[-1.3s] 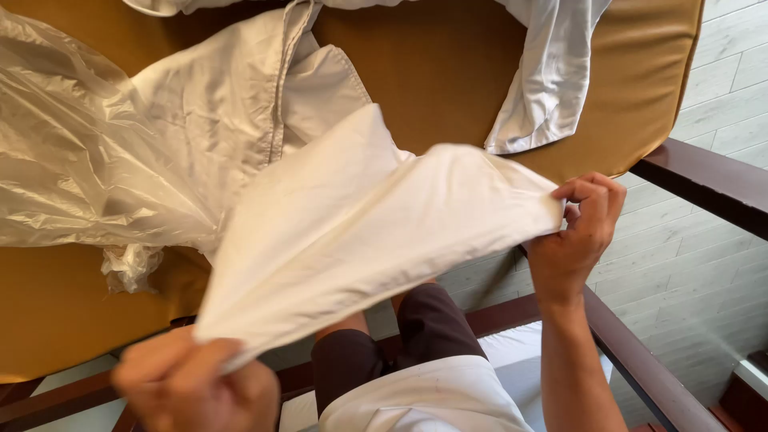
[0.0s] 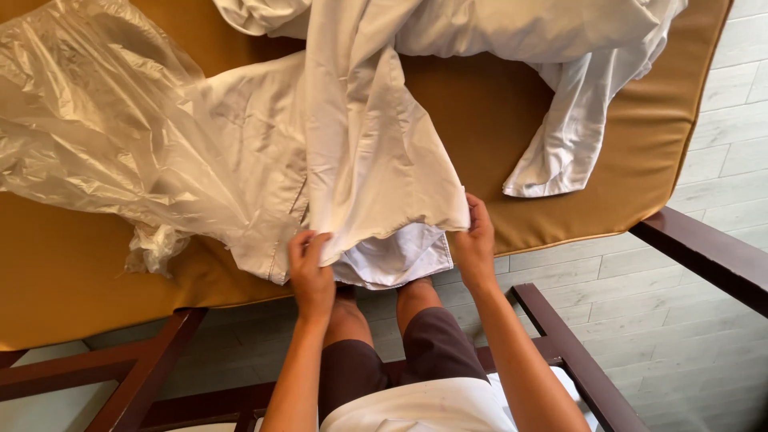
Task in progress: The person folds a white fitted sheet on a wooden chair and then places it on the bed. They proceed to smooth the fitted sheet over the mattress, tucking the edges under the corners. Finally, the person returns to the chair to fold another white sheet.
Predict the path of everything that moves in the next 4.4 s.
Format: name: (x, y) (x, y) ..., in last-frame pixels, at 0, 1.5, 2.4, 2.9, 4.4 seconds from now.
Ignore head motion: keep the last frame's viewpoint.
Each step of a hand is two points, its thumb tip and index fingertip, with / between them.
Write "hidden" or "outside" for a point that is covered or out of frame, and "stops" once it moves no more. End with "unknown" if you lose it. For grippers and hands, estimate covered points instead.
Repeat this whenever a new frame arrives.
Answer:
white pillowcase: (372, 150) (354, 148) (347, 110) (350, 62) (374, 151)
left hand: (313, 264)/(317, 230) (203, 200)/(148, 177) (255, 237)/(268, 217) (292, 107)/(239, 93) (248, 169)/(241, 152)
right hand: (448, 216)/(455, 193) (545, 134)/(555, 99) (485, 174)/(494, 148) (436, 90)/(473, 50) (497, 138)/(513, 125)

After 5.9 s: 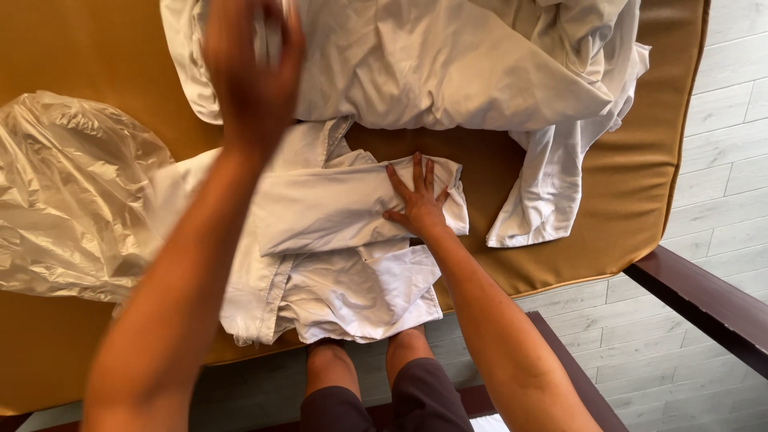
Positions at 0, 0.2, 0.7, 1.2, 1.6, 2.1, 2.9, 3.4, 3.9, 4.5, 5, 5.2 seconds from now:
white pillowcase: (354, 206) (344, 247) stops
white cloth with gathered edge: (372, 60) (338, 127) (378, 150) (382, 155) (301, 267) (299, 263) (319, 332) (286, 328) (115, 189) (378, 235) (374, 192) (386, 157)
left hand: (293, 59)/(276, 70) (337, 243)/(330, 240) (355, 217)/(319, 199) (316, 209)/(331, 215) (41, 354)/(55, 295) (368, 355)/(358, 339) outside (177, 415)/(160, 400) outside (293, 400)/(291, 380) (268, 213)/(257, 180) (296, 183)/(268, 171)
right hand: (384, 217)/(388, 165) (385, 218)/(389, 175) (403, 231)/(403, 205) (457, 150)/(465, 145) (553, 203)/(520, 193) (390, 357)/(383, 347) (458, 366)/(485, 367) (448, 375)/(442, 349) (544, 182)/(570, 148) (479, 358)/(487, 351) (511, 184)/(525, 152) (472, 172)/(498, 148)

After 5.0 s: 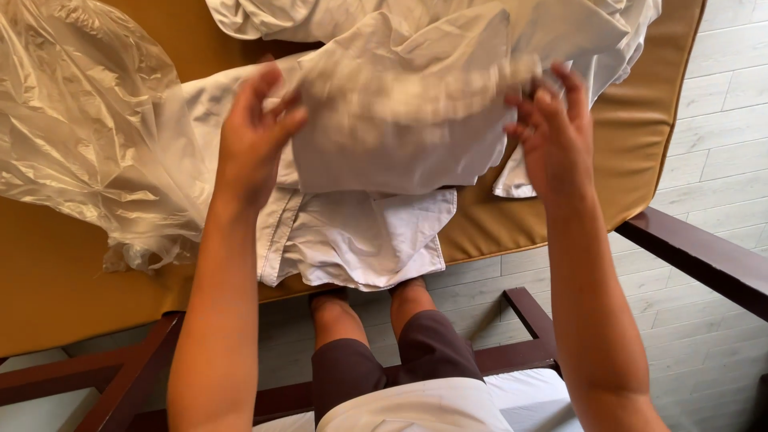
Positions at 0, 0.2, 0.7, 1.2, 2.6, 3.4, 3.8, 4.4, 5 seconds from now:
white cloth with gathered edge: (402, 114) (405, 96) (400, 100) (396, 55) (376, 146) (375, 259) (448, 302) (518, 369) (662, 389)
left hand: (300, 119)/(289, 88) (316, 113)/(287, 101) (321, 166)/(311, 163) (178, 74)/(197, 69) (313, 147)/(289, 140) (353, 311)/(361, 281) (446, 351)/(446, 346) (536, 366)/(525, 331) outside/(669, 391)
right hand: (540, 104)/(553, 76) (490, 112)/(517, 90) (477, 157)/(487, 152) (643, 88)/(617, 88) (461, 158)/(464, 158) (346, 330)/(396, 287) (418, 335)/(447, 320) (517, 411)/(518, 391) outside/(641, 410)

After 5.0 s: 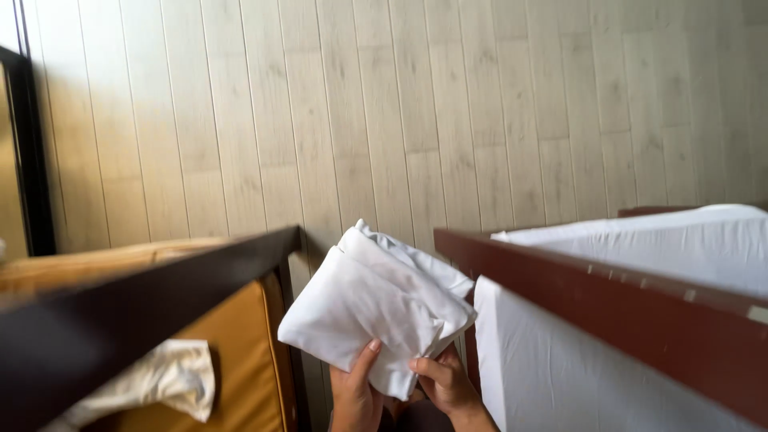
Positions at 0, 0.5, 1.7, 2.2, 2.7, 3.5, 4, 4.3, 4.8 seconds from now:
white cloth with gathered edge: (374, 306) (364, 45) outside outside outside hidden hidden hidden hidden
left hand: (377, 342)/(361, 317) (358, 61)/(343, 53) outside outside outside outside outside outside outside
right hand: (419, 363)/(410, 324) (458, 71)/(411, 89) outside outside outside outside outside outside outside

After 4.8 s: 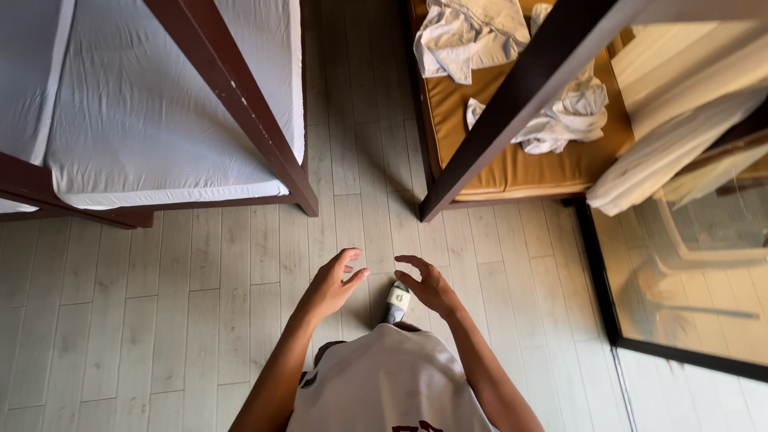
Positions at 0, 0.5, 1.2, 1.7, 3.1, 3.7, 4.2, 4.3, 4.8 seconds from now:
white fitted sheet: (156, 108) (156, 108) (156, 108) (156, 108) (211, 89) (221, 80) (216, 106) (216, 113) (220, 121)
left hand: (367, 271)/(358, 253) (368, 179)/(360, 171) (335, 40)/(328, 39) (326, 47)/(315, 46) (297, 86)/(295, 85) (297, 79)/(294, 81) (295, 130)/(296, 128) (296, 141)/(298, 140) (311, 160)/(312, 156)
right hand: (397, 274)/(397, 258) (394, 175)/(391, 167) (353, 35)/(351, 39) (343, 39)/(344, 49) (299, 80)/(302, 82) (317, 85)/(320, 86) (305, 106)/(305, 99) (302, 110)/(303, 101) (300, 123)/(301, 119)

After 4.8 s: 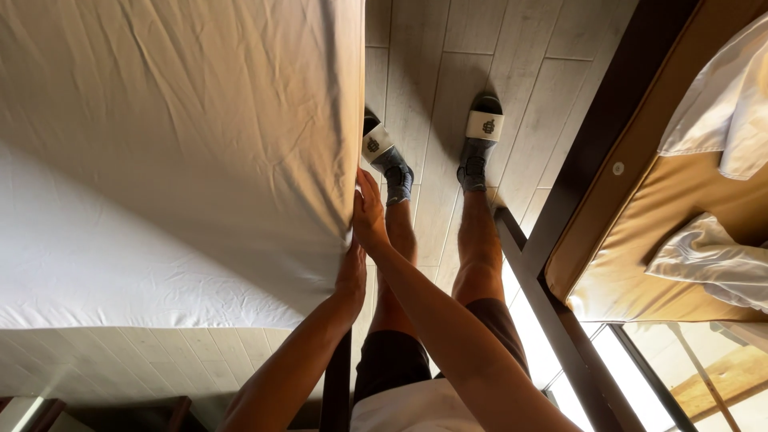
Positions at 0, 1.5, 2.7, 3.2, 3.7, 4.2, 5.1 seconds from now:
white fitted sheet: (180, 168) (255, 291) (179, 366) (182, 355) (219, 312) (167, 307) (179, 324)
left hand: (375, 269)/(375, 242) (344, 330)/(336, 319) (318, 310)/(315, 304) (323, 308)/(317, 314) (320, 326)/(331, 330) (327, 314)/(334, 311) (315, 331)/(323, 338)
right hand: (358, 193)/(357, 169) (364, 318)/(363, 294) (343, 306)/(336, 288) (338, 297)/(332, 292) (338, 302)/(334, 294) (332, 294)/(328, 287) (324, 303)/(327, 302)

